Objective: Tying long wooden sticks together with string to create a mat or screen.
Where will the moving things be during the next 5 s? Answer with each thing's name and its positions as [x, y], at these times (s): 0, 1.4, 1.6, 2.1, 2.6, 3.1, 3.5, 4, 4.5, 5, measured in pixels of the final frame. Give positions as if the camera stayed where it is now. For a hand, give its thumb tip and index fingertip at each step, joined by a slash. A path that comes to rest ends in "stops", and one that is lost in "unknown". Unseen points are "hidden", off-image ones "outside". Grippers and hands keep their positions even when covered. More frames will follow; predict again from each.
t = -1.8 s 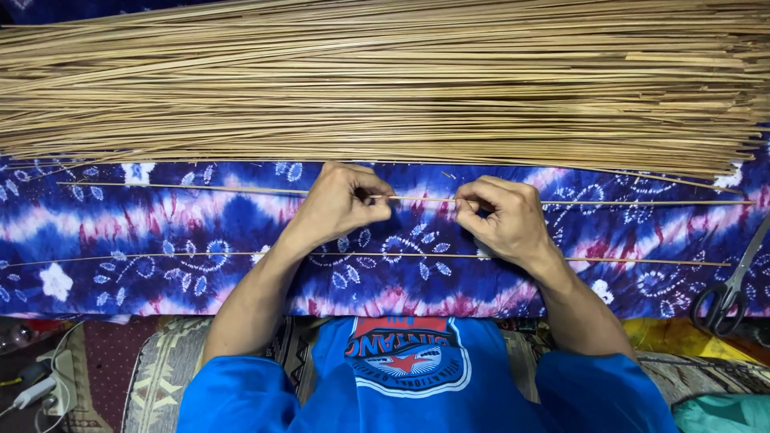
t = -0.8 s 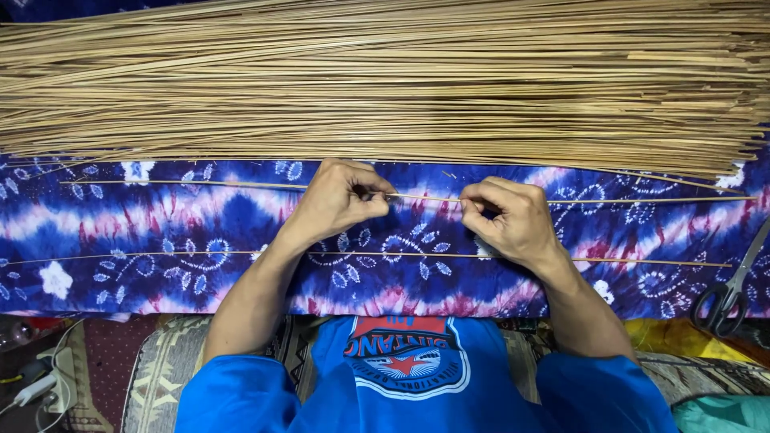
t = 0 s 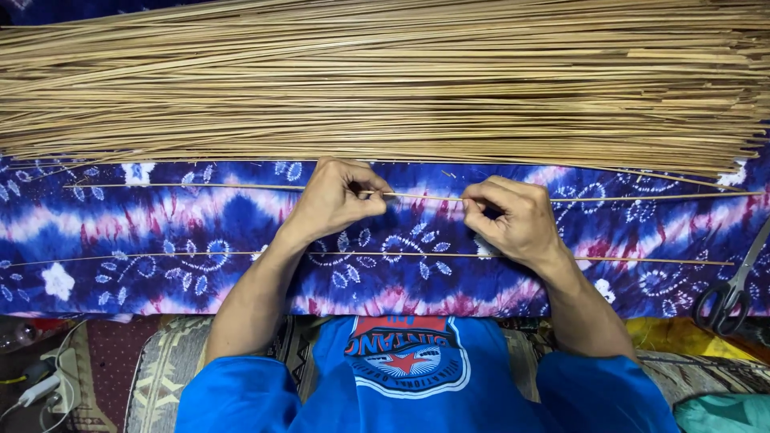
long thin wooden stick: [413, 196] [418, 197] [418, 199] [420, 197] [421, 195] [426, 188] [428, 212] [423, 195] stops
left hand: [379, 201]/[387, 198] [390, 207]/[389, 200] [384, 203]/[388, 201] [378, 203]/[391, 201] [361, 195]/[383, 194] [367, 167]/[366, 159] [288, 111]/[286, 109] [366, 169]/[377, 174] [376, 182]/[371, 182] [384, 198]/[380, 195]
right hand: [468, 199]/[464, 202] [466, 199]/[467, 203] [469, 199]/[467, 203] [471, 197]/[471, 201] [474, 195]/[476, 199] [484, 192]/[486, 195] [477, 209]/[477, 209] [480, 200]/[481, 201] stops

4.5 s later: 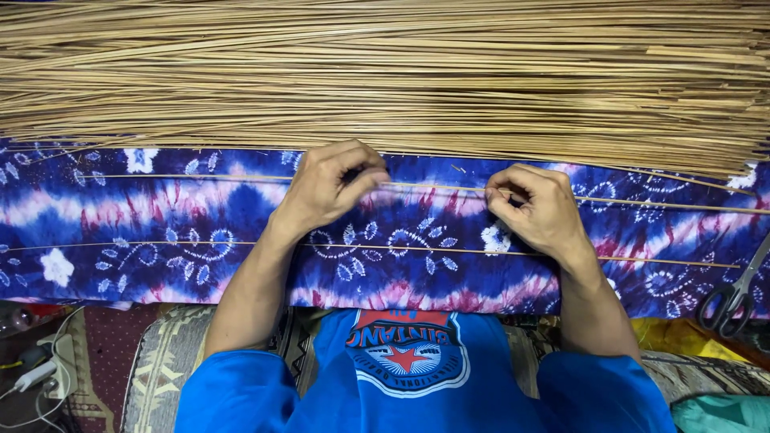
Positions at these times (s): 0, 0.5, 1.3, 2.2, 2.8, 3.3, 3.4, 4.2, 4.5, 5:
left hand: [386, 173]/[381, 173] [393, 190]/[389, 187] [383, 190]/[382, 187] [382, 193]/[386, 187] [371, 187]/[387, 182] [361, 180]/[379, 178] [364, 180]/[382, 174] [375, 188]/[381, 176] [366, 185]/[377, 173] [370, 157]/[369, 140]
right hand: [490, 192]/[489, 193] [489, 194]/[489, 196] [487, 189]/[487, 194] [487, 189]/[488, 194] [494, 187]/[496, 192] [500, 183]/[503, 187] [499, 183]/[502, 187] [497, 180]/[501, 187] [495, 181]/[497, 187] [502, 180]/[503, 185]

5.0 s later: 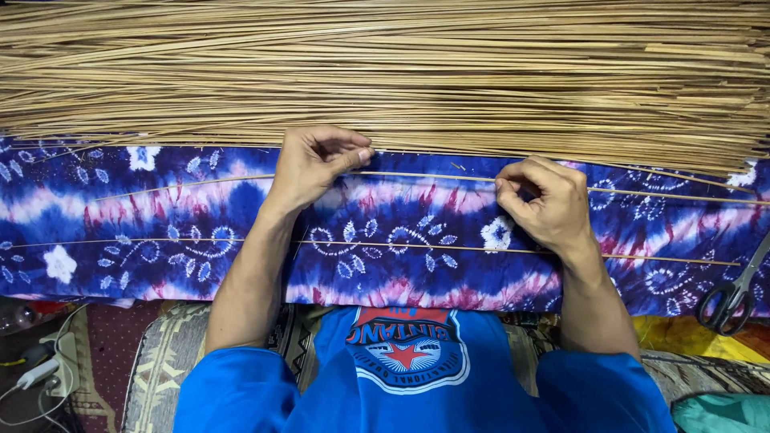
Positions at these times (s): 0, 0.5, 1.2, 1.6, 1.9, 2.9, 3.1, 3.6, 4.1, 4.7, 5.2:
long thin wooden stick: [442, 177] [434, 177] [412, 187] [407, 196] [407, 199] [393, 191] [384, 198] [392, 196] [404, 193] [412, 194] [410, 191]
left hand: [368, 156]/[367, 138] [347, 122]/[350, 111] [390, 157]/[394, 152] [424, 199]/[424, 197] [424, 202]/[423, 202] [381, 160]/[389, 152] [427, 206]/[425, 191] [419, 195]/[410, 203] [412, 195]/[411, 197] [406, 199]/[406, 199] [404, 197]/[405, 197]
right hand: [500, 178]/[502, 183] [495, 183]/[497, 184] [474, 192]/[474, 193] [457, 198]/[465, 201] [458, 200]/[466, 205] [462, 201]/[454, 200] [458, 204]/[448, 203] [457, 189]/[462, 188] [455, 198]/[456, 197] [459, 190]/[463, 191] [452, 195]/[455, 187]

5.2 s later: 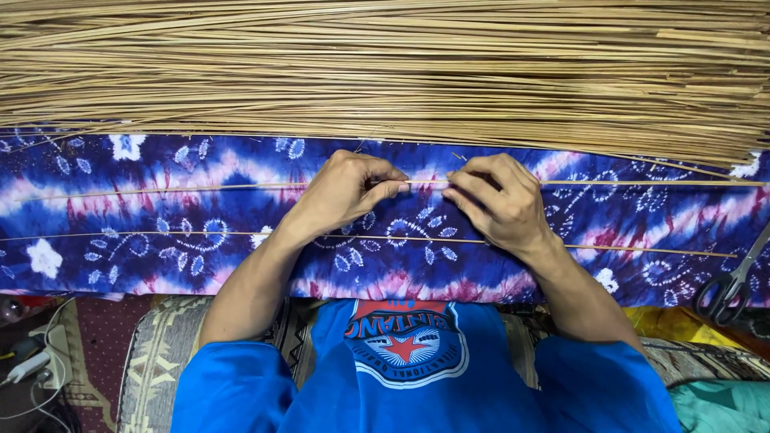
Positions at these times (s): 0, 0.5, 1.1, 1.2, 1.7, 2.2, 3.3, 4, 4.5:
long thin wooden stick: [407, 182] [406, 185] [397, 151] [397, 153] [399, 169] [368, 177] [357, 180] [359, 177] [347, 179]
left hand: [400, 188]/[402, 187] [397, 192]/[398, 194] [372, 158]/[371, 159] [372, 158]/[372, 160] [376, 172]/[376, 171] [424, 193]/[422, 180] [415, 188]/[411, 189] [399, 182]/[395, 183] [401, 189]/[397, 190]
right hand: [450, 185]/[453, 177] [447, 186]/[452, 187] [467, 192]/[467, 195] [453, 199]/[454, 189] [462, 180]/[478, 156] [453, 184]/[460, 186] [472, 189]/[458, 188] [501, 174]/[486, 181] [454, 193]/[452, 166]

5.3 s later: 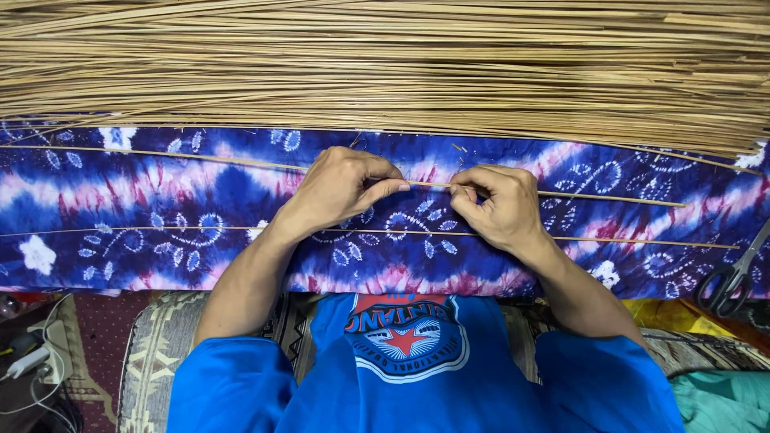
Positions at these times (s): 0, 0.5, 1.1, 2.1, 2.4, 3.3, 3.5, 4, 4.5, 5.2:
long thin wooden stick: [339, 174] [331, 169] [326, 167] [311, 178] [297, 174] [313, 166] [314, 165] [322, 172] [300, 161] [334, 180]
left hand: [400, 185]/[398, 186] [389, 178]/[388, 180] [371, 175]/[373, 175] [409, 189]/[412, 190] [394, 184]/[394, 185] [397, 175]/[394, 177] [397, 175]/[394, 178] [401, 178]/[398, 185] [378, 173]/[377, 174] [415, 194]/[417, 195]
right hand: [457, 188]/[453, 190] [473, 187]/[463, 184] [472, 176]/[474, 182] [448, 190]/[458, 196] [458, 184]/[454, 188] [464, 188]/[457, 185] [467, 189]/[460, 186] [450, 189]/[458, 191] [473, 182]/[470, 182] [436, 193]/[439, 199]

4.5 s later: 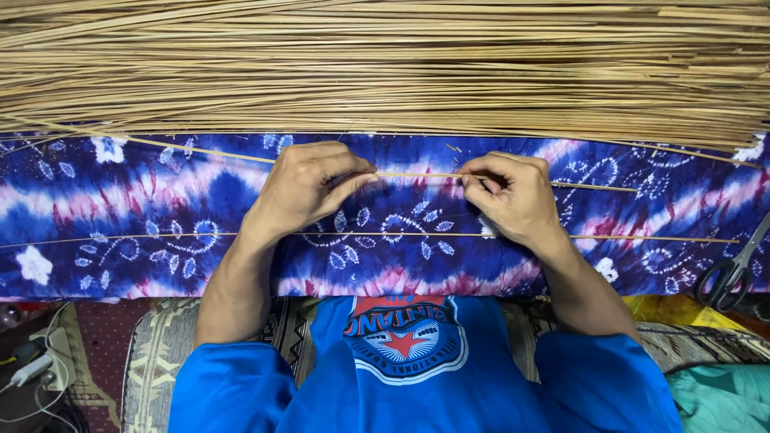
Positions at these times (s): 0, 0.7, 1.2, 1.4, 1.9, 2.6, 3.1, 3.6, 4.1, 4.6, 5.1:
long thin wooden stick: [292, 165] [327, 183] [291, 165] [299, 171] [273, 159] [260, 172] [267, 176] [224, 165] [244, 167] stops
left hand: [370, 175]/[369, 175] [409, 194]/[411, 195] [355, 175]/[355, 175] [375, 185]/[375, 185] [335, 171]/[337, 166] [394, 178]/[398, 177] [406, 187]/[410, 190] [348, 174]/[353, 173] [377, 182]/[381, 181] [378, 180]/[379, 183] [385, 188]/[384, 191]
right hand: [467, 180]/[464, 180] [430, 193]/[433, 198] [469, 174]/[469, 177] [454, 178]/[456, 182] [464, 168]/[465, 171] [445, 176]/[447, 178] [431, 190]/[433, 191] [463, 172]/[463, 175] [437, 184]/[436, 187] [451, 181]/[454, 186] [437, 188]/[439, 195]

